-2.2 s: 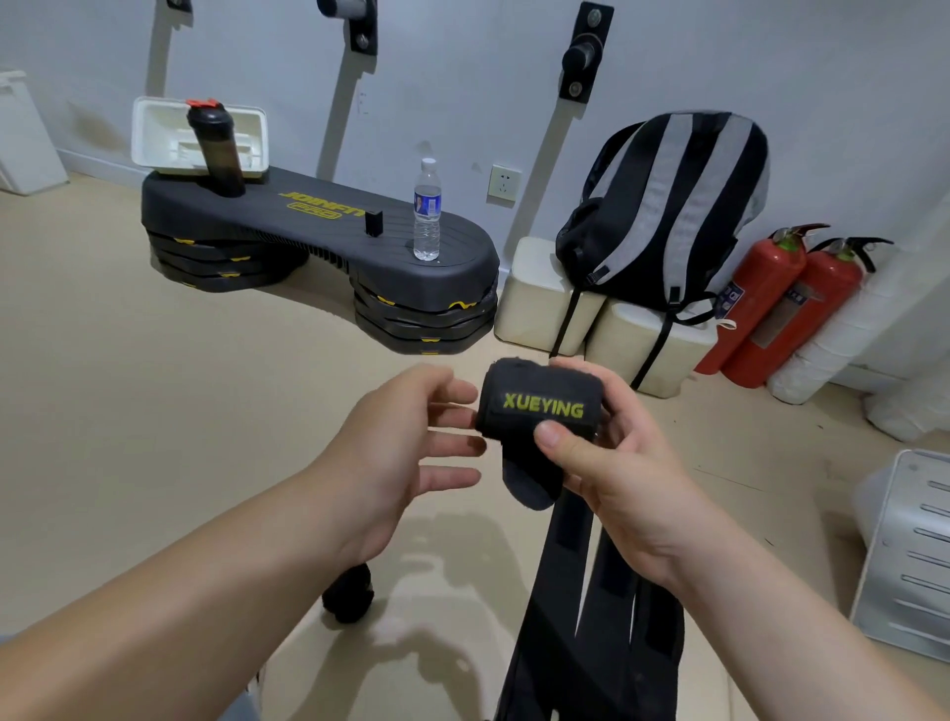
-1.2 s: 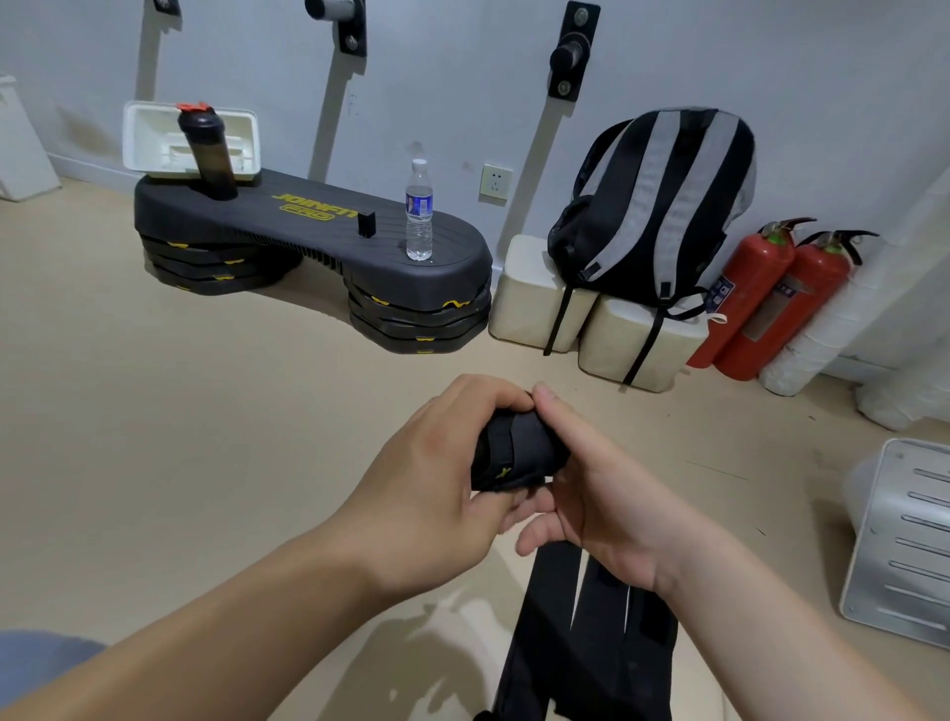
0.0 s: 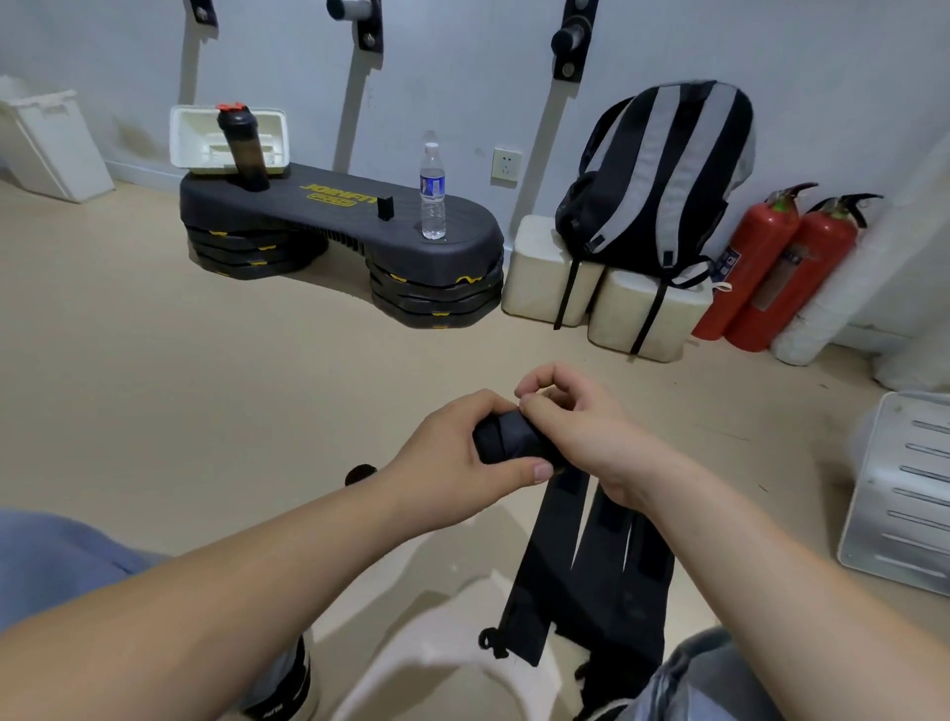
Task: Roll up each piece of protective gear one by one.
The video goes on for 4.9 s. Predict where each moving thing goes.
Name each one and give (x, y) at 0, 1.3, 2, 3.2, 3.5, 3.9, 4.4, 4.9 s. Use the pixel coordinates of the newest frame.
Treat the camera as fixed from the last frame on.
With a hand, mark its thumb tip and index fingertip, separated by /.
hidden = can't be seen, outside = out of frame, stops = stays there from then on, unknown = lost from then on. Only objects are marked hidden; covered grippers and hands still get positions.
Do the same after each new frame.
black wrist wrap with yellow XUEYING logo: (515, 439) (393, 552) (382, 559) stops
black wrist wrap with white and yellow logo: hidden (550, 504) (550, 504) (536, 505) (521, 500) (522, 428) (530, 449) (555, 414)
left hand: (545, 465)/(527, 424) (401, 557)/(386, 540) (466, 580)/(463, 580) (516, 536)/(516, 546) (509, 471)/(508, 488) (513, 395)/(520, 395) (503, 410)/(466, 397) (538, 419)/(557, 364)
right hand: (525, 402)/(517, 400) (435, 540)/(432, 555) (540, 587)/(533, 589) (534, 546)/(525, 563) (525, 475)/(515, 479) (541, 381)/(514, 392) (532, 396)/(521, 400) (554, 360)/(527, 366)

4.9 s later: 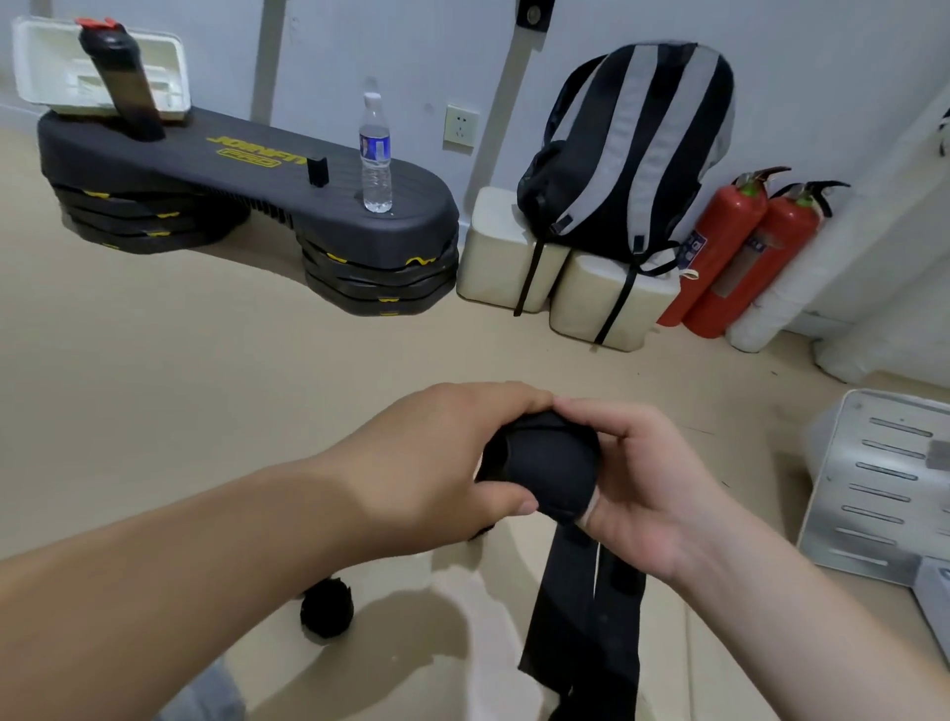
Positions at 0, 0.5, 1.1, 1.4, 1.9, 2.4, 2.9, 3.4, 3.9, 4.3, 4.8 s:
black wrist wrap with white and yellow logo: (545, 464) (476, 475) (501, 484) (489, 498) (504, 500) (508, 488) (493, 497) (494, 487) (502, 489) (502, 488) (483, 491)
left hand: (535, 497)/(557, 415) (476, 425)/(480, 436) (474, 404)/(470, 385) (473, 436)/(476, 415) (467, 414)/(468, 396) (463, 429)/(488, 434) (481, 404)/(481, 412) (486, 394)/(492, 409) (471, 411)/(495, 375) (501, 444)/(512, 437) (487, 419)/(471, 432)
right hand: (552, 408)/(516, 417) (506, 437)/(519, 407) (520, 432)/(500, 412) (503, 447)/(487, 423) (524, 410)/(510, 412) (524, 409)/(512, 412) (508, 413)/(495, 414) (503, 425)/(501, 413) (518, 406)/(508, 395) (514, 412)/(498, 406) (501, 413)/(483, 405)

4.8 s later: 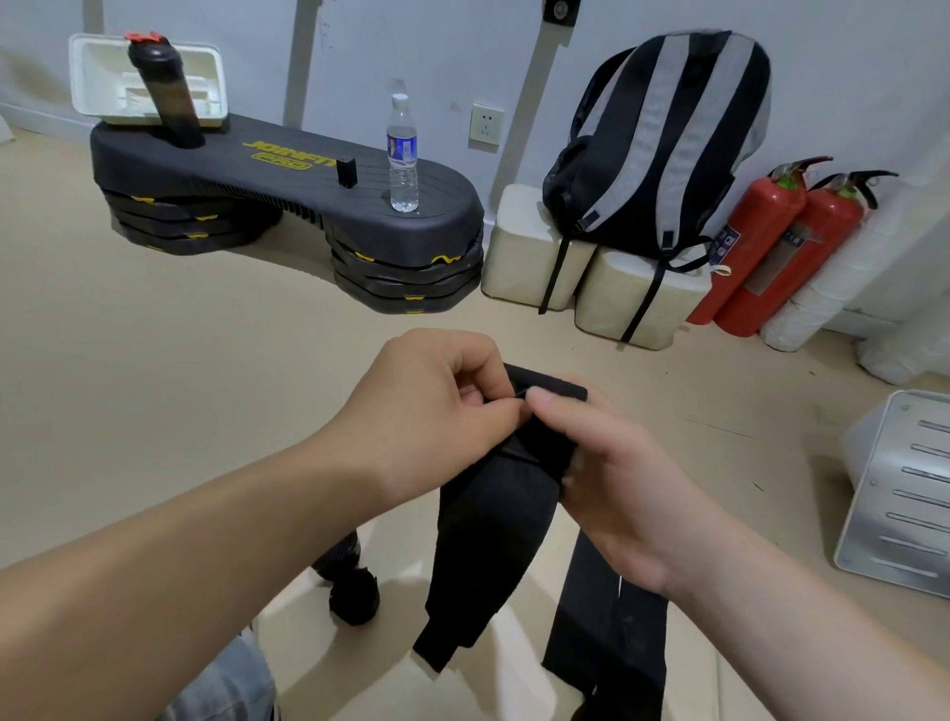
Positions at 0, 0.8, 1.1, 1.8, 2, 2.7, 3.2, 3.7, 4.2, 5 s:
black wrist wrap with white and yellow logo: (508, 483) (520, 469) (508, 475) (522, 469) (528, 471) (535, 469) (539, 457) (548, 458) (543, 441) (549, 449)
left hand: (513, 411)/(497, 423) (506, 407)/(532, 395) (486, 402)/(509, 396) (500, 342)/(533, 369) (521, 379)/(544, 406) (529, 403)/(532, 380) (534, 382)/(542, 391) (526, 409)/(552, 354) (547, 386)/(542, 376) (555, 380)/(543, 390)
right hand: (527, 404)/(509, 398) (531, 408)/(526, 394) (535, 414)/(516, 394) (554, 412)/(533, 383) (570, 418)/(543, 380) (567, 364)/(528, 381) (563, 409)/(550, 366) (588, 343)/(513, 374) (558, 396)/(549, 353) (563, 398)/(552, 358)

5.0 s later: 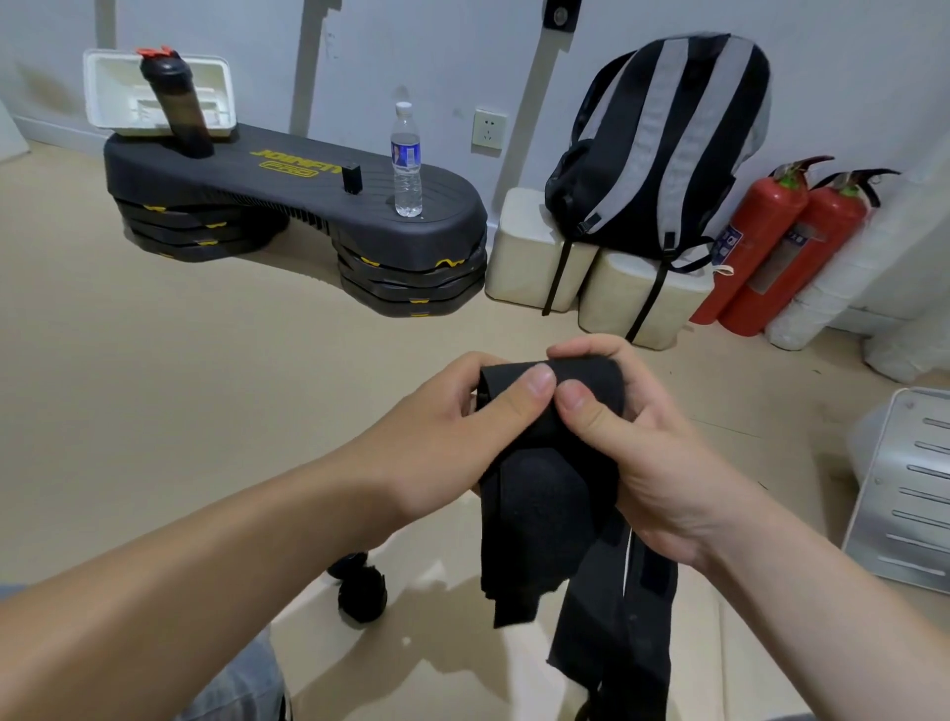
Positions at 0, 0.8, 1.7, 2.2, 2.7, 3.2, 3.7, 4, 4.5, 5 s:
black wrist wrap with white and yellow logo: (546, 446) (533, 427) (533, 453) (549, 429) (540, 419) (539, 424) (536, 407) (527, 407) (521, 413) (533, 427)
left hand: (550, 380)/(540, 390) (555, 430)/(526, 379) (553, 360)/(555, 369) (545, 436)/(551, 331) (533, 344)/(533, 355) (553, 378)/(516, 381) (535, 410)/(522, 318) (522, 329)/(532, 353) (531, 361)/(510, 351) (534, 381)/(518, 374)
right hand: (559, 397)/(549, 359) (575, 348)/(505, 387) (529, 428)/(542, 346) (563, 362)/(522, 362) (547, 387)/(544, 337) (570, 354)/(514, 381) (555, 361)/(506, 365) (535, 417)/(530, 356) (561, 343)/(516, 357) (539, 353)/(507, 381)

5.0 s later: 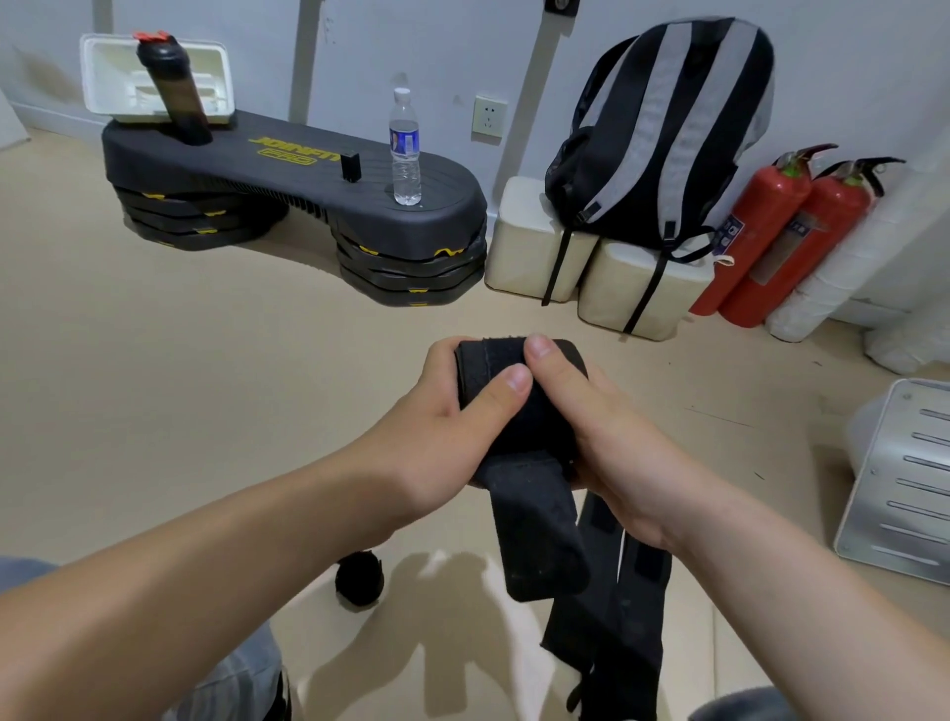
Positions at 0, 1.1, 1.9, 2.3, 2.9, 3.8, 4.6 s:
black wrist wrap with white and yellow logo: (520, 409) (514, 392) (548, 447) (608, 495) (456, 524) (397, 528) (397, 528)
black wrist wrap with yellow XUEYING logo: (592, 587) (592, 587) (592, 587) (592, 587) (592, 587) (592, 587) (607, 537)
left hand: (521, 364)/(507, 357) (549, 437)/(510, 343) (569, 505)/(556, 376) (613, 539)/(614, 443) (459, 542)/(443, 494) (489, 535)/(488, 516) (590, 620)/(588, 624)
right hand: (527, 335)/(498, 366) (546, 336)/(477, 373) (544, 411)/(536, 386) (609, 445)/(580, 465) (473, 526)/(481, 542) (521, 552)/(518, 562) (617, 627)/(619, 605)

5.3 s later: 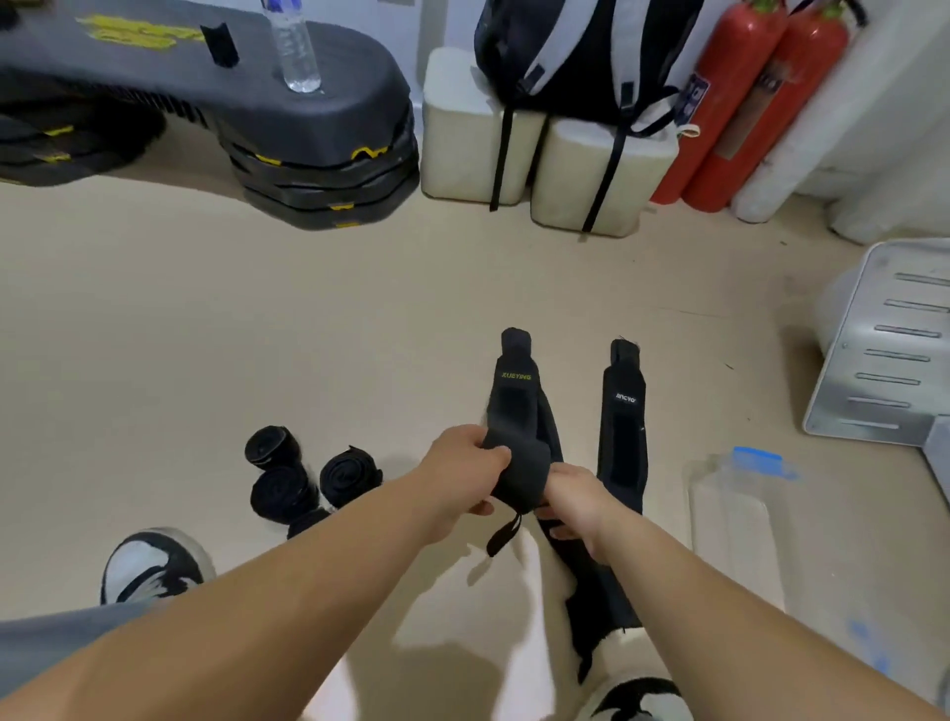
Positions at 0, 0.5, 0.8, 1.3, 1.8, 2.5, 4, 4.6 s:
black wrist wrap with yellow XUEYING logo: (518, 431) (502, 460) (514, 465) (520, 481) (511, 486) (506, 462) (458, 341) (460, 324)
left hand: (498, 447)/(507, 448) (487, 530)/(484, 526) (511, 522)/(514, 529) (541, 554)/(549, 550) (493, 552)/(487, 546) (500, 466)/(505, 461) (377, 185)/(453, 283) (360, 280)/(424, 279)
right hand: (532, 464)/(528, 483) (559, 514)/(565, 524) (558, 511)/(566, 514) (547, 511)/(524, 544) (522, 540)/(513, 563) (509, 462)/(497, 485) (474, 310)/(435, 298) (500, 246)/(432, 300)

